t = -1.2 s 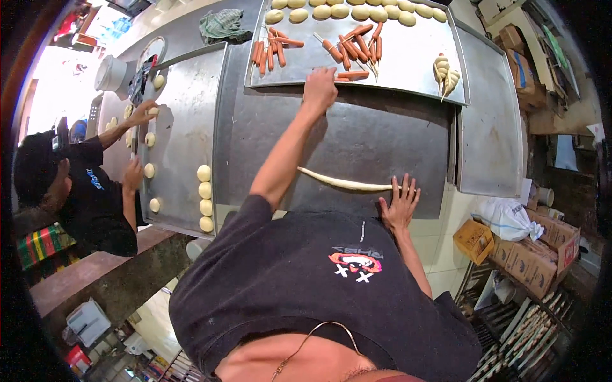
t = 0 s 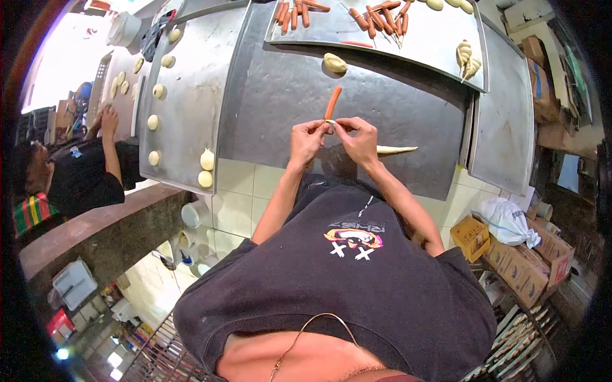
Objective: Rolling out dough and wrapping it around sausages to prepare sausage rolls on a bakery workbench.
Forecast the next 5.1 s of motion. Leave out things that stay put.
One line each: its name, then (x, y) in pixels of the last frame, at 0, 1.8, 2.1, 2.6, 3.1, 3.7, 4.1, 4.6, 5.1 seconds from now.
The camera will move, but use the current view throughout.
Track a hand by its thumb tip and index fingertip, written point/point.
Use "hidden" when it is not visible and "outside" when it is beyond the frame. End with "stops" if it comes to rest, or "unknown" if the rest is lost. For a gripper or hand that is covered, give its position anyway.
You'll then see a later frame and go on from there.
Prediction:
pale dough piece: (381, 150) (375, 142) (374, 145) (367, 139) (369, 132) (372, 109) (390, 94) (393, 88) (409, 100)
skewered sausage: (333, 102) (361, 106) (366, 115) (375, 130) (376, 125) (378, 102) (398, 87) (402, 81) (420, 94)
left hand: (328, 123)/(331, 125) (340, 126)/(350, 133) (356, 152)/(363, 155) (350, 141)/(354, 153) (347, 141)/(353, 150) (350, 127)/(360, 130) (377, 134)/(385, 130) (374, 124)/(379, 113) (376, 127)/(370, 126)
right hand: (336, 124)/(337, 120) (403, 165)/(407, 166) (388, 152)/(395, 150) (386, 165)/(393, 162) (392, 163)/(387, 154) (381, 137)/(382, 131) (384, 125)/(387, 119) (379, 120)/(380, 114) (389, 126)/(394, 128)

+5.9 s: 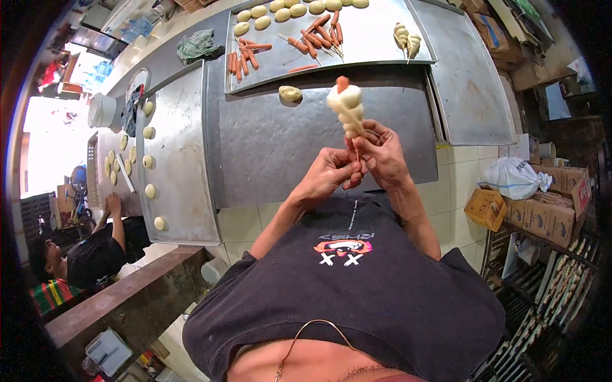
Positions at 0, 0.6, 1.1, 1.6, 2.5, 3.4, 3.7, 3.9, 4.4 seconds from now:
pale dough piece: (348, 108) (321, 116) (331, 114) (397, 48) (375, 42) stops
skewered sausage: (345, 96) (315, 104) (327, 103) (392, 43) hidden hidden hidden hidden hidden
pale dough piece: (291, 94) (291, 94) (291, 94) (291, 94) (331, 159) (321, 128) (327, 147) (327, 118) (324, 128)
left hand: (360, 163)/(362, 172) (316, 82)/(320, 91) (311, 87)/(331, 95) (288, 145)/(284, 143) (291, 144)/(288, 143) (316, 113)/(314, 105) (339, 158)/(314, 132) (321, 102)/(294, 83) (296, 117)/(269, 101)
right hand: (356, 140)/(355, 128) (339, 145)/(334, 146) (344, 144)/(341, 148) (408, 56)/(411, 62) (327, 169)/(333, 138) (314, 109)/(330, 95) (331, 146)/(356, 122) (335, 94)/(365, 78) (350, 114)/(378, 97)

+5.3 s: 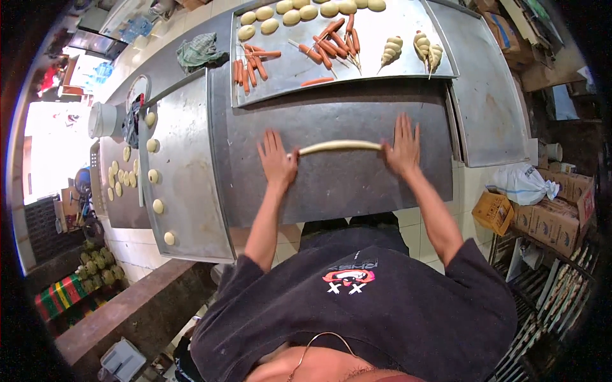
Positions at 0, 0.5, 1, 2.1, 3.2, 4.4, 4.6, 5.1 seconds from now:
pale dough piece: (339, 144) (351, 181) (351, 181) (357, 182) (351, 178) (366, 205) (335, 175) (333, 171)
skewered sausage: hidden hidden (336, 51) (289, 157) (310, 149) (381, 208) (342, 163) (337, 155)
left hand: (296, 149)/(271, 131) (348, 77)/(339, 71) (342, 67)/(339, 63) (290, 179)/(296, 180) (300, 169)/(306, 176) (345, 210)/(346, 217) (319, 186)/(323, 194) (315, 186)/(320, 193)
right hand: (380, 141)/(400, 117) (381, 187)/(394, 165) (384, 186)/(397, 165) (300, 182)/(300, 176) (374, 184)/(381, 177) (367, 180)/(369, 182) (366, 196)/(365, 192) (365, 198)/(355, 185)

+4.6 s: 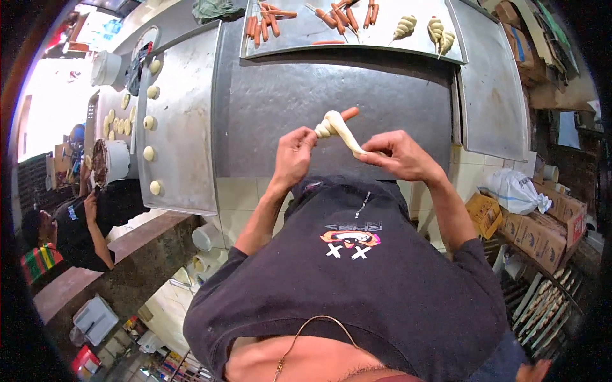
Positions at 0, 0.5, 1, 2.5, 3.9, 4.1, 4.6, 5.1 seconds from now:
pale dough piece: (336, 126) (335, 119) (358, 114) (360, 112) (383, 101) (373, 102) (436, 30) (420, 33)
skewered sausage: (343, 117) (340, 108) (363, 100) hidden (389, 89) (378, 87) (436, 20) hidden
left hand: (317, 138)/(320, 146) (313, 136)/(317, 143) (349, 137)/(358, 145) (360, 138)/(364, 135) (365, 143)/(367, 143) (370, 144)/(374, 147) (334, 113)/(334, 108) (307, 114)/(306, 114)
right hand: (364, 152)/(363, 149) (364, 149)/(355, 134) (391, 104)/(390, 95) (361, 124)/(362, 121) (373, 125)/(389, 132) (371, 125)/(370, 116) (435, 45)/(438, 49) outside

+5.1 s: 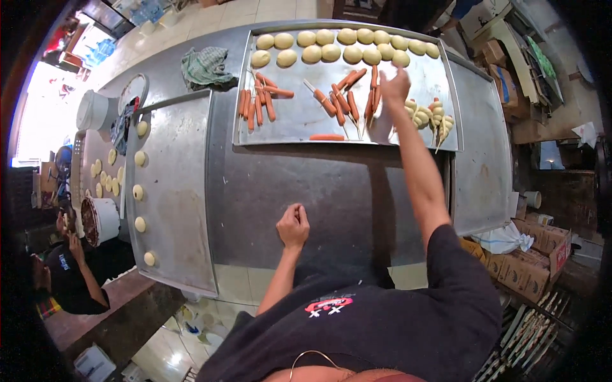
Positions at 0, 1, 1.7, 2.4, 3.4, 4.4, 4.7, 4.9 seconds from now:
pale dough piece: (401, 59) (376, 92) (354, 152) (338, 194) (334, 230) (334, 212) (332, 240) (338, 194)
pale dough piece: (385, 52) (362, 91) (246, 199) stops
left hand: (302, 207)/(300, 206) (309, 188)/(300, 167) (254, 217)/(241, 207) (322, 168)/(332, 158) (321, 235)/(305, 209) (299, 212)/(283, 186) (297, 228)/(278, 204) (301, 174)/(281, 150)
right hand: (381, 71)/(392, 64) (376, 107)/(374, 80) (323, 204)/(341, 178) (324, 164)/(338, 143) (344, 238)/(375, 219) (367, 215)/(395, 197) (366, 242)/(394, 225) (386, 185)/(412, 174)

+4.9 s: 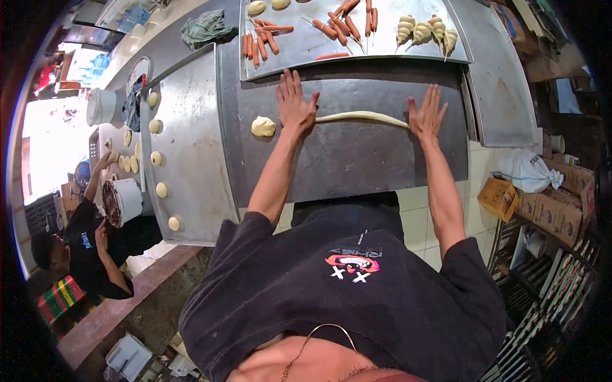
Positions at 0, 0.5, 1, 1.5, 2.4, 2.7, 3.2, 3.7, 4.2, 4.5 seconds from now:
pale dough piece: (361, 116) (363, 151) (363, 151) (364, 143) (357, 143) (370, 117) (353, 143) (349, 161) (350, 188) (351, 191)
skewered sausage: hidden hidden outside (275, 147) (315, 124) (372, 183) (327, 134) (343, 167) (364, 196) (363, 196)
left hand: (319, 98)/(295, 76) (364, 68)/(356, 54) (372, 13)/(369, 16) (281, 161)/(288, 162) (309, 143)/(307, 146) (346, 175)/(339, 177) (307, 159)/(310, 169) (317, 174)/(318, 189) (330, 188)/(323, 198) (323, 192)/(319, 202)
right hand: (408, 102)/(433, 90) (398, 162)/(415, 146) (396, 163)/(414, 146) (316, 141)/(317, 131) (350, 148)/(352, 134) (378, 113)/(383, 114) (382, 145)/(392, 143) (368, 160)/(378, 158) (348, 178)/(358, 173) (355, 175)/(354, 171)

